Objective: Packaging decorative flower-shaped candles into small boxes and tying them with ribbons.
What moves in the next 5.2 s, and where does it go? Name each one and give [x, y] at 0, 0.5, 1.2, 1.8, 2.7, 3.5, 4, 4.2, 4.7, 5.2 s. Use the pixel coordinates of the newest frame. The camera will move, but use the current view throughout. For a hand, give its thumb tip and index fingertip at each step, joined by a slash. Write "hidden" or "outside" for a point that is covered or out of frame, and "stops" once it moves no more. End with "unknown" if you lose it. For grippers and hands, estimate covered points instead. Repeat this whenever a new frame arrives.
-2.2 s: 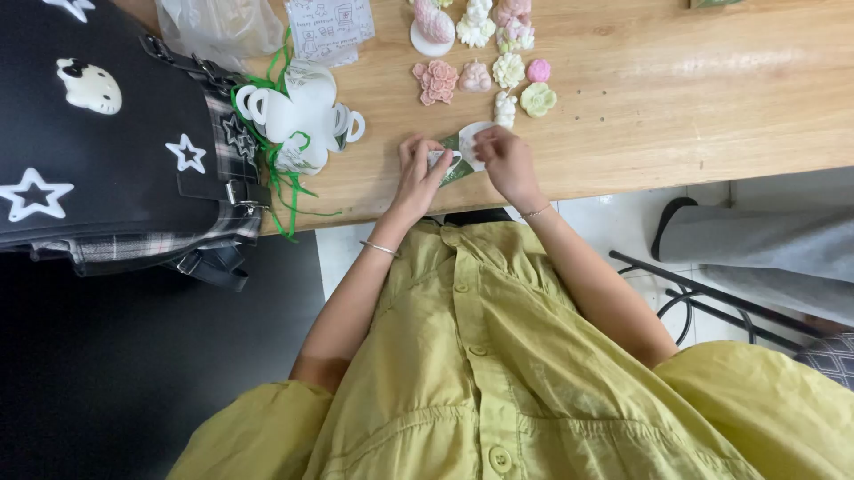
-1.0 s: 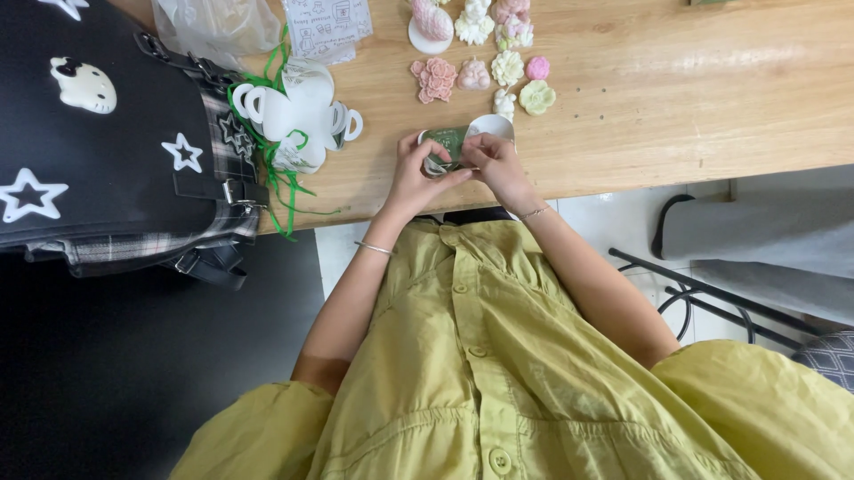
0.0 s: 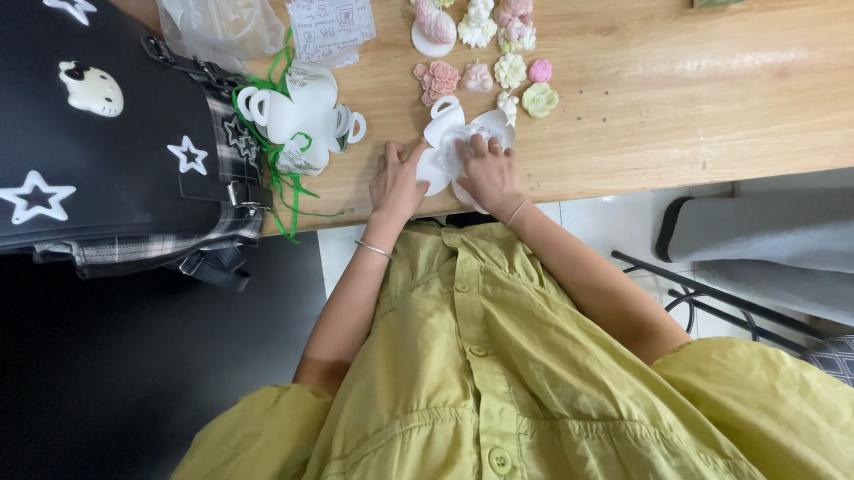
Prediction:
green and white leaf-print gift box: [460, 151] [448, 167] stops
printed translucent candle bag: [463, 147] [473, 115] [453, 126] [460, 106] [450, 129] [451, 105] [458, 125] [402, 103] [404, 212] [397, 208]
pale blue flower candle: hidden [471, 123] [454, 134] [457, 111] hidden [442, 97] [458, 122] [470, 121] [474, 126] [468, 143]
left hand: [425, 187]/[425, 140] [425, 119]/[408, 102] [441, 116]/[426, 81] [462, 131]/[461, 110] [442, 158]/[441, 124] [423, 110]/[415, 95] [425, 113]/[428, 118] [363, 104]/[365, 103] [449, 152]/[438, 91] [444, 157]/[459, 144]
right hand: [463, 182]/[458, 140] [503, 114]/[495, 118] [490, 111]/[491, 103] [469, 129]/[466, 114] [499, 106]/[493, 104] [491, 117]/[487, 114] [478, 139]/[470, 129] [496, 118]/[482, 115] [501, 110]/[473, 110] [490, 122]/[470, 132]

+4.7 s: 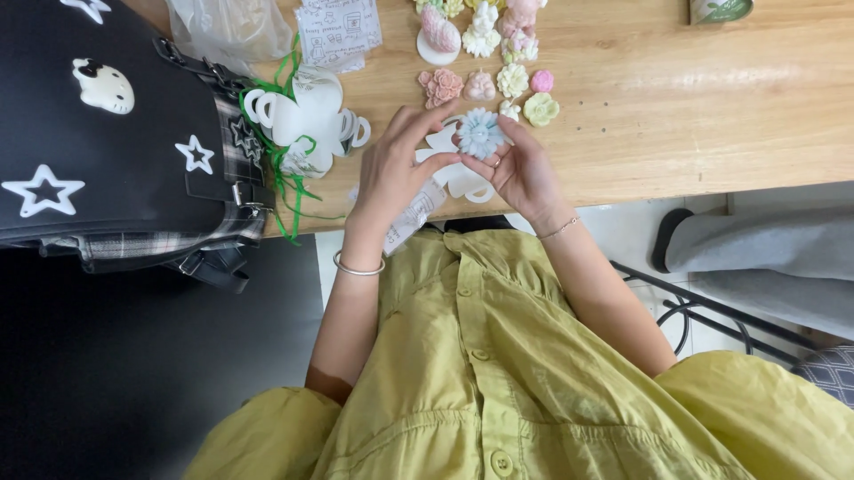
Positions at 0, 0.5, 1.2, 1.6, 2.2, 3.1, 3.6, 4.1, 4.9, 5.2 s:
printed translucent candle bag: [411, 216] [404, 212] [408, 226] [416, 232] [426, 238] [432, 227] [430, 224] [421, 232] [406, 217] [407, 219]
pale blue flower candle: [480, 133] [475, 150] [475, 178] [472, 179] [475, 139] [481, 135] [469, 136] [478, 143] [468, 159] [468, 149]
left hand: [457, 158]/[448, 98] [452, 163]/[467, 150] [461, 187]/[464, 178] [472, 172]/[468, 165] [481, 186]/[457, 118] [476, 163]/[459, 121] [474, 157]/[457, 131] [487, 172]/[463, 163] [439, 127]/[452, 190] [447, 127]/[467, 163]
right hand: [508, 119]/[481, 118] [497, 130]/[477, 140] [485, 154]/[472, 159] [482, 154]/[469, 159] [507, 126]/[484, 126] [495, 134]/[482, 128] [495, 130]/[478, 124] [504, 125]/[482, 121] [484, 135]/[493, 164] [491, 135]/[484, 141]

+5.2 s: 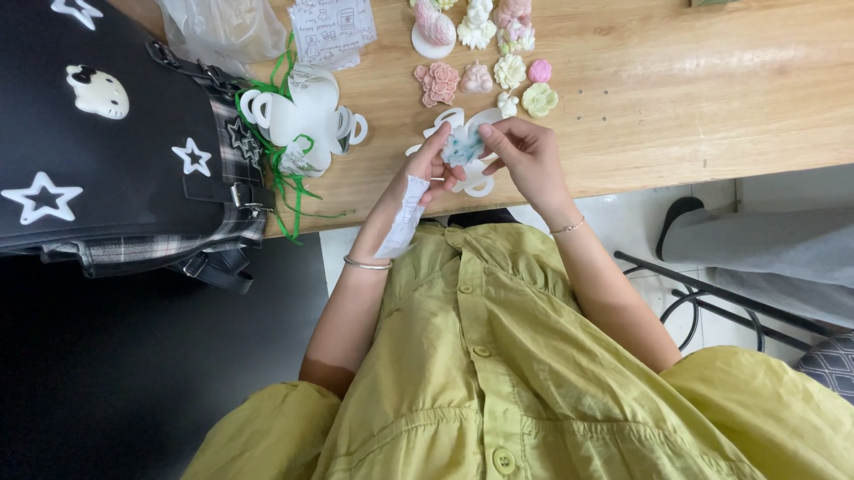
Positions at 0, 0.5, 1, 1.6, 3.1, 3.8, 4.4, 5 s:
green and white leaf-print gift box: [463, 156] [463, 156] [463, 156] [478, 150] [323, 155] [305, 104] [319, 105] [328, 167]
printed translucent candle bag: [403, 217] [417, 224] [426, 225] [414, 231] [346, 291] [307, 245] [350, 246] [325, 242]
pale blue flower candle: [463, 145] [465, 134] [482, 141] [540, 144] [463, 118] stops
stack of flat white box blanks: [303, 120] [303, 120] [303, 120] [303, 120] [303, 120] [306, 124] [340, 128] [339, 132]
bunch of green ribbons: [279, 163] [279, 163] [279, 163] [279, 163] [279, 163] [279, 163] [279, 158] [283, 142]
left hand: [441, 123]/[462, 160] [471, 155]/[458, 137] [472, 163]/[467, 142] [427, 175]/[413, 154] [346, 200]/[316, 183] [307, 172]/[264, 145] [354, 179]/[345, 172] [310, 186]/[309, 183]
right hand: [486, 130]/[479, 137] [500, 161]/[479, 116] [508, 145]/[500, 136] [554, 152]/[549, 150] [391, 179]/[367, 137] [392, 123]/[360, 94] [386, 128]/[360, 107] [358, 184]/[319, 177]

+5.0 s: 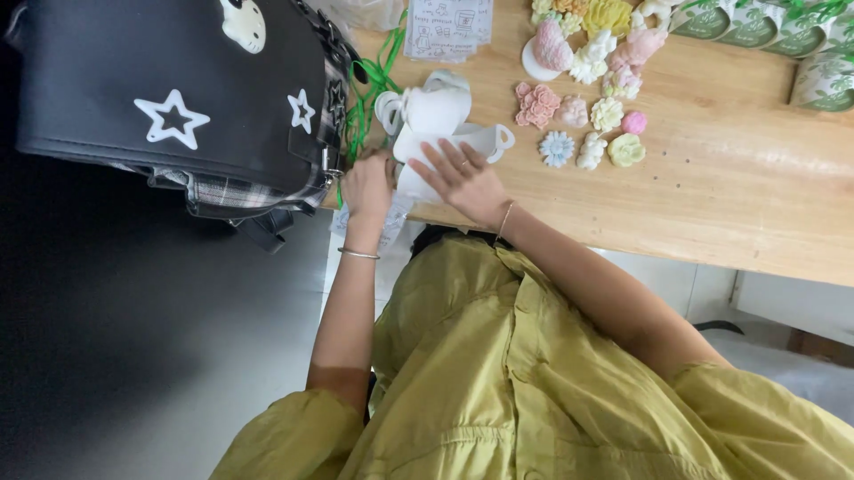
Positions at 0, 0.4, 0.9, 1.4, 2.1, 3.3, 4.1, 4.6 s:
green and white leaf-print gift box: [447, 153] [448, 136] [468, 130] [469, 137] [469, 121] stops
printed translucent candle bag: [380, 220] [384, 223] [392, 208] [411, 178] [472, 168] [446, 87] [458, 18] [443, 6]
stack of flat white box blanks: [427, 120] [435, 125] [458, 124] [459, 128] [467, 120] stops
bunch of green ribbons: [364, 109] [368, 111] [376, 97] [391, 82] [365, 94] stops
left hand: [387, 162]/[385, 158] [382, 157]/[381, 157] [331, 114]/[329, 90] [431, 110]/[368, 58] [485, 91]/[450, 85] [460, 14]/[441, 19] [500, 20]/outside [486, 141]/[492, 130]
right hand: [442, 177]/[412, 158] [447, 189]/[426, 142] [451, 186]/[446, 149] [454, 198]/[438, 159] [499, 136]/[495, 145] [516, 79]/[510, 73] [683, 75]/[686, 70] [723, 16]/[734, 1]

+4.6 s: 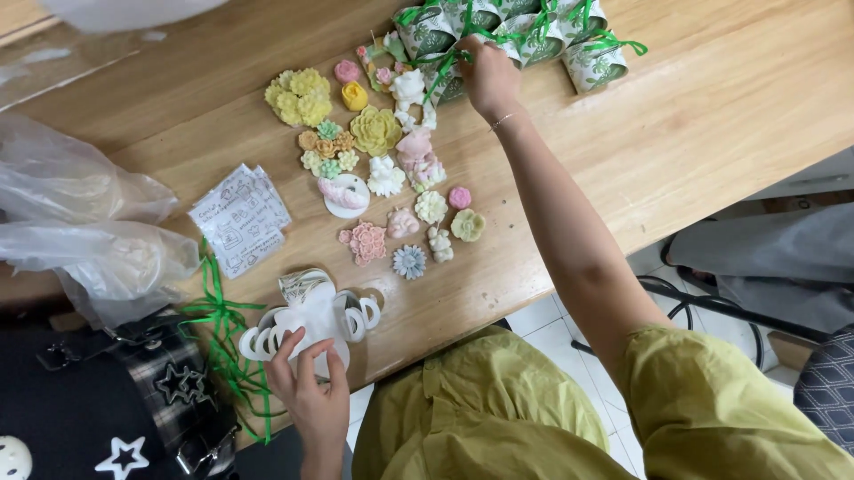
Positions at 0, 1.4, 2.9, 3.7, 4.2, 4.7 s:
green and white leaf-print gift box: [450, 77] [428, 322] [420, 298] [429, 304] [429, 302] [431, 293]
single green ribbon: [447, 67] [426, 329] [416, 294] [424, 297] [420, 291] [452, 318]
left hand: [333, 352]/[329, 344] [419, 339]/[412, 337] [431, 319]/[400, 298] [445, 319]/[412, 285] stops
right hand: [461, 59]/[459, 42] [431, 341]/[424, 285] [432, 305]/[437, 299] [446, 318]/[454, 313] [433, 309]/[438, 305] [502, 285]/[501, 293]

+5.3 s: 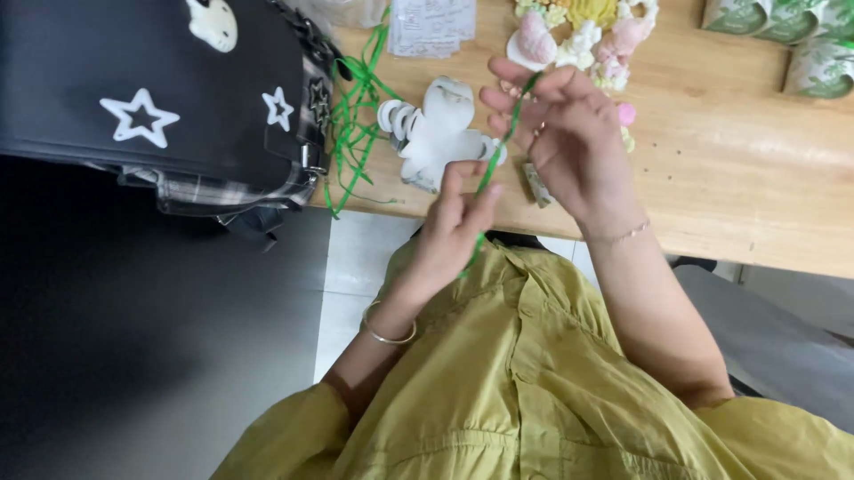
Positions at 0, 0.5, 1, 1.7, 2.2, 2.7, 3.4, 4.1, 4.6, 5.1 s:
green and white leaf-print gift box: [538, 184] [538, 184] [538, 184] [566, 180] [566, 181] [571, 177] [550, 179] [584, 193] [603, 199] [608, 199]
single green ribbon: [498, 153] [347, 83] [349, 85] hidden hidden hidden hidden hidden hidden hidden
left hand: [495, 191]/[486, 172] [328, 179]/[340, 195] [373, 177]/[325, 156] [561, 181]/[555, 174] [560, 178]/[560, 176] [565, 186]/[581, 158] [539, 188]/[555, 166] [583, 196]/[588, 186] [592, 189]/[610, 181] [604, 187]/[613, 185]
right hand: [548, 108]/[540, 91] outside [411, 11]/outside [585, 171]/[581, 173] [582, 173]/[578, 178] [585, 180]/[585, 164] [563, 173]/[581, 164] [597, 187]/[601, 172] [616, 190]/[627, 176] [616, 191]/[627, 189]

